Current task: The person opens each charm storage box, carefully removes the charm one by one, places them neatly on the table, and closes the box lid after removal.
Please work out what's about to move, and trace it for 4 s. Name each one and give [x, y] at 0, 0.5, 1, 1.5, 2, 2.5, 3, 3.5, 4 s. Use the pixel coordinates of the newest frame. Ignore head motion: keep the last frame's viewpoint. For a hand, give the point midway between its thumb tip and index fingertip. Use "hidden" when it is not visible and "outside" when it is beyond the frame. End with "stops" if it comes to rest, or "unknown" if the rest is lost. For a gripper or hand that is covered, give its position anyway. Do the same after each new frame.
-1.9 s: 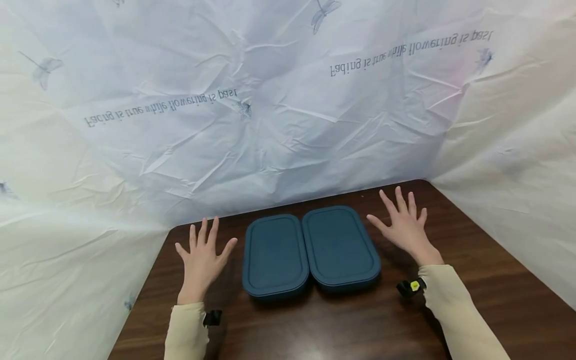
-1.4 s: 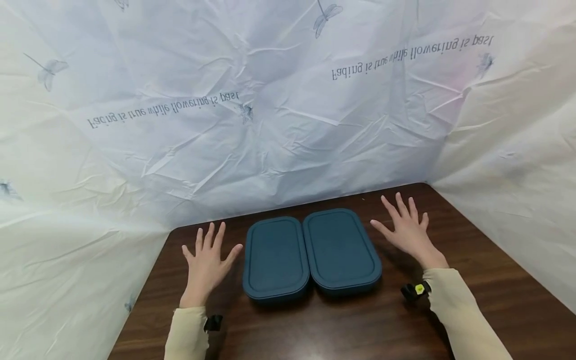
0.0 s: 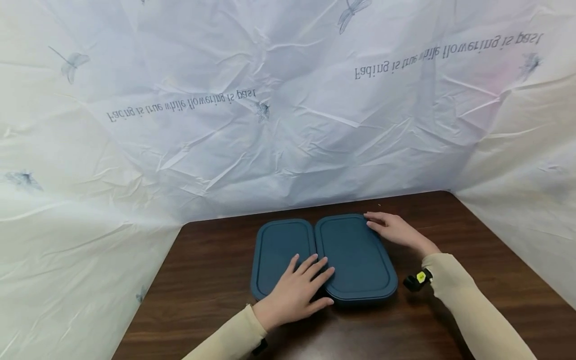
dark teal box lid: [356, 256] [356, 257] [355, 257] [355, 236] [380, 231] [400, 223] [395, 210] [379, 197] [379, 192]
left hand: [335, 288] [336, 289] [336, 288] [333, 270] [356, 261] [372, 250] [366, 225] [347, 211] [345, 187]
right hand: [369, 220] [368, 224] [368, 223] [370, 201] [397, 195] [423, 190] [431, 196] [417, 196] [426, 197]

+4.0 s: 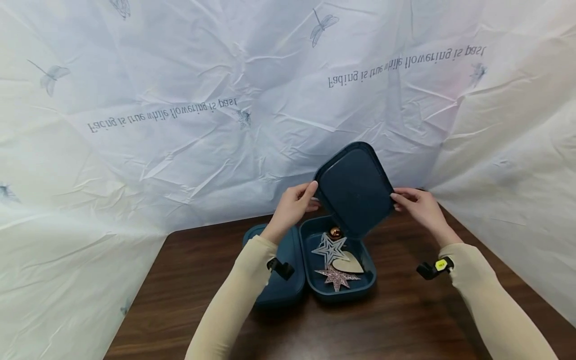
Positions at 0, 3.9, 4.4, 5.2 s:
dark teal box lid: [355, 190] [412, 239] stops
left hand: [323, 186] [407, 245] [408, 243] [355, 208]
right hand: [397, 193] [458, 259] unknown

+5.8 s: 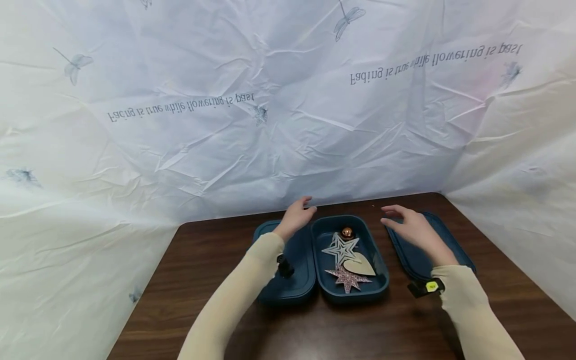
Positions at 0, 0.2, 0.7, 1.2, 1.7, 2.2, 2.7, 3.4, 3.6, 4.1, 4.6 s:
dark teal box lid: [287, 260] [287, 260] [287, 260] [287, 260] [287, 260] [283, 259] [282, 260] [283, 260] [283, 259] [279, 251] [281, 239]
left hand: [316, 203] [301, 206] [279, 216] [269, 224] [263, 229] [262, 232] [262, 232] [261, 231] [261, 230] [258, 221] [254, 210]
right hand: [384, 215] [370, 218] [339, 237] [320, 267] [310, 291] [310, 295] [309, 294] [309, 294] [309, 293] [308, 285] [313, 267]

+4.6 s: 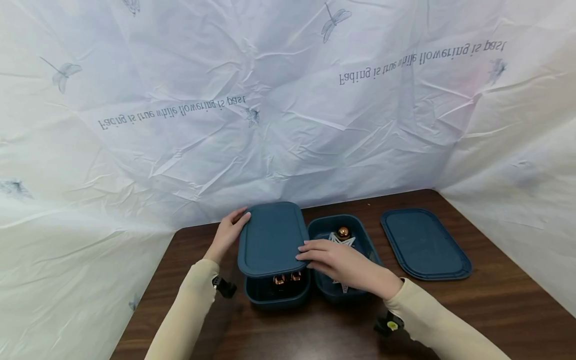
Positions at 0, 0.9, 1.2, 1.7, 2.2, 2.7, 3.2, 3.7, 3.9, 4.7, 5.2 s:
dark teal box lid: [274, 239] [287, 215] [296, 204] [306, 193] [319, 190] [339, 193] [366, 193] [387, 201] [395, 204] [413, 224] [420, 238]
left hand: [248, 212] [253, 204] [259, 203] [268, 210] [282, 217] [304, 224] [335, 227] [364, 231] [373, 236] [393, 258] [402, 277]
right hand: [306, 266] [326, 219] [338, 201] [348, 179] [365, 161] [383, 159] [403, 160] [418, 168] [423, 173] [438, 192] [444, 207]

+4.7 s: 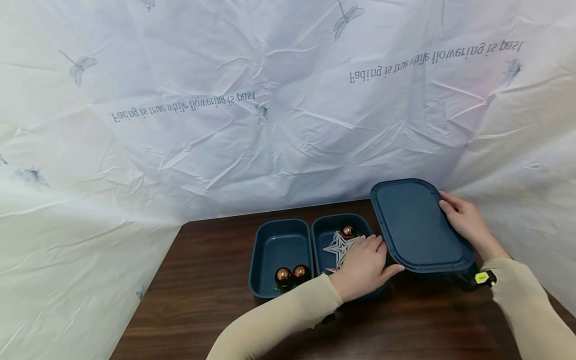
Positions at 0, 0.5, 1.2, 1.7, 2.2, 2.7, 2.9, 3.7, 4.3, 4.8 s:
dark teal box lid: [420, 225] [427, 239] [425, 247] [424, 252] [420, 250] stops
left hand: [399, 258] [408, 277] [411, 291] [413, 299] [411, 289] [415, 297] [415, 296] [384, 251] [318, 232] [302, 252]
right hand: [447, 194] [453, 209] [451, 216] [449, 221] [445, 226] [442, 230] [442, 230] [416, 212] [372, 240] [371, 249]

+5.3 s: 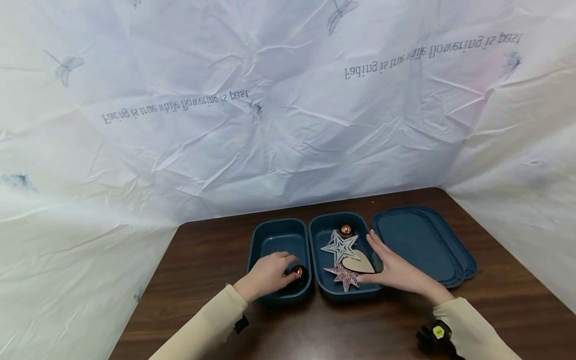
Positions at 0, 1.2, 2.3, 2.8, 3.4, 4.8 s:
shiny copper ball charm: [300, 273] [295, 271] [257, 219] [224, 221] [213, 231] [218, 244]
left hand: [301, 273] [300, 277] [259, 223] [225, 224] [211, 233] [216, 246]

